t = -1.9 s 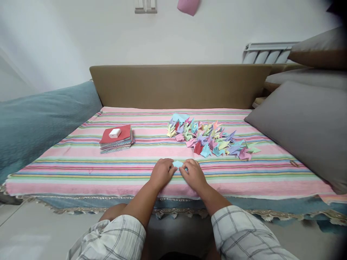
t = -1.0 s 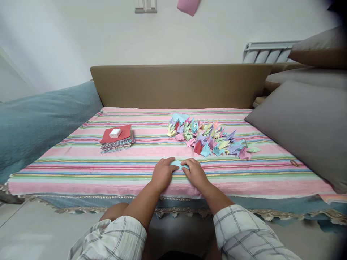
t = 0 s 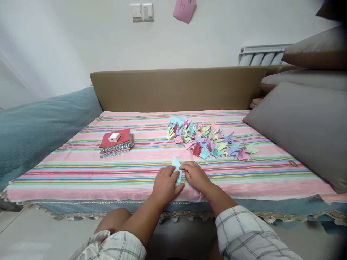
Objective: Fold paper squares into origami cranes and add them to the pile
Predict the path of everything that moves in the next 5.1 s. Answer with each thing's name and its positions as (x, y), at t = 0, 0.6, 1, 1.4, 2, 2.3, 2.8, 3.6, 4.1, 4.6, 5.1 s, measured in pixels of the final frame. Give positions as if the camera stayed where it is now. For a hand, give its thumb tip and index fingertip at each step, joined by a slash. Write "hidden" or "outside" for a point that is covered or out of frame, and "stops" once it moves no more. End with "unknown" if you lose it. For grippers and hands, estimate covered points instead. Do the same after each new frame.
left hand: (183, 185)/(181, 174) (171, 176)/(177, 174) (177, 175)/(178, 170) (176, 172)/(177, 171) (174, 171)/(173, 174) (174, 172)/(172, 173) (172, 171)/(179, 168) (174, 174)/(179, 172) (165, 175)/(172, 173) (179, 176)/(182, 173) (176, 172)/(176, 176)
right hand: (186, 171)/(179, 169) (184, 175)/(180, 173) (180, 175)/(179, 173) (181, 172)/(180, 174) (180, 170)/(181, 173) (180, 171)/(180, 170) (182, 171)/(175, 166) (180, 170)/(178, 164) (184, 171)/(176, 167) (184, 170)/(176, 167) (191, 168)/(184, 165)

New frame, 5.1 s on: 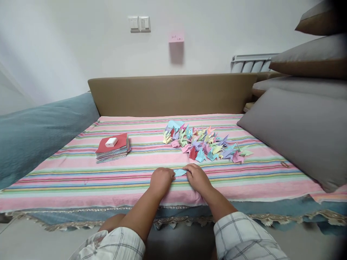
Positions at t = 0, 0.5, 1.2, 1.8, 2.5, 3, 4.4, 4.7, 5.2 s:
left hand: (173, 177)/(173, 180) (173, 173)/(173, 175) (178, 169)/(175, 170) (178, 170)/(176, 173) (177, 170)/(179, 174) (177, 174)/(179, 176) (175, 173)/(175, 178) (176, 174)/(175, 178) (175, 174)/(172, 175)
right hand: (188, 172)/(181, 169) (184, 176)/(177, 166) (178, 170)/(178, 169) (180, 171)/(179, 170) stops

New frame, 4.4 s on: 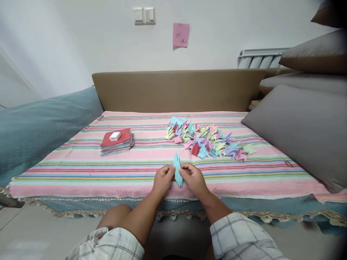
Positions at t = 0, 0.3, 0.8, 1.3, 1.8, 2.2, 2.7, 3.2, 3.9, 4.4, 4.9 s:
light blue folded origami paper: (177, 170) (178, 170) (178, 171) (177, 172) (176, 172) (177, 172) (177, 172) (177, 172) (177, 177) (179, 181) (180, 181)
left hand: (177, 167)/(177, 173) (178, 169)/(177, 172) (177, 168)/(174, 170) (177, 169)/(173, 163) (178, 168)/(176, 170) (178, 168)/(172, 171) (178, 169)/(175, 171) (178, 170)/(174, 164) (181, 173)/(178, 174) (183, 177)/(182, 177) (184, 178)/(182, 179)

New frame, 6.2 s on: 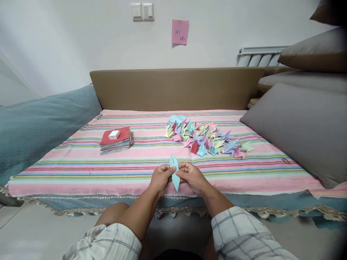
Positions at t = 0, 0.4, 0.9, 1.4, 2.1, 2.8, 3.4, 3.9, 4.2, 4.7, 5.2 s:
light blue folded origami paper: (175, 173) (175, 170) (178, 177) (181, 181) (176, 172) stops
left hand: (178, 168)/(175, 171) (177, 166)/(174, 170) (182, 172)/(178, 174) (185, 177)/(180, 179) (177, 167)/(172, 166) (173, 172)/(176, 171) (174, 173)/(177, 171) (176, 171)/(175, 173) (174, 170)/(172, 167) (174, 168)/(171, 166) (175, 169)/(176, 167)
right hand: (177, 172)/(178, 168) (173, 173)/(175, 174) (178, 167)/(180, 169) (181, 163)/(181, 167) (177, 168)/(182, 165) (181, 172)/(176, 172) (182, 174)/(176, 171) (179, 171)/(179, 171) (179, 168)/(180, 171) stops

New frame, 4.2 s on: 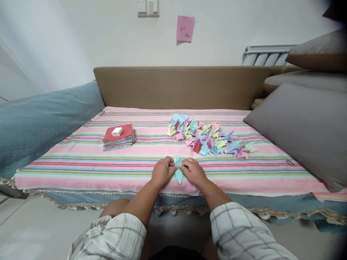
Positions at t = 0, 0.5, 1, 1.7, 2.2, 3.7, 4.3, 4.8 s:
right hand: (180, 166)/(181, 169) (180, 165)/(181, 168) (181, 165)/(181, 168) (180, 166)/(179, 164) (180, 166)/(178, 161) (180, 164)/(177, 161) (178, 166)/(176, 164) (179, 168)/(176, 167)

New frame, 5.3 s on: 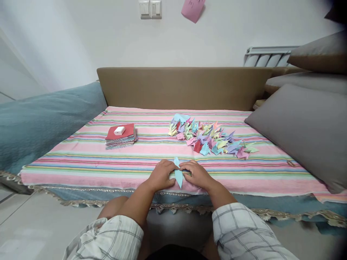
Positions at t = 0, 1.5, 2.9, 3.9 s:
light blue folded origami paper: (178, 172) (177, 162) stops
left hand: (174, 179)/(180, 170) (175, 168)/(173, 167) (176, 168)/(178, 162) (176, 168)/(176, 161)
right hand: (185, 174)/(178, 171) (180, 166)/(182, 170) (179, 167)/(177, 162) (180, 166)/(178, 159)

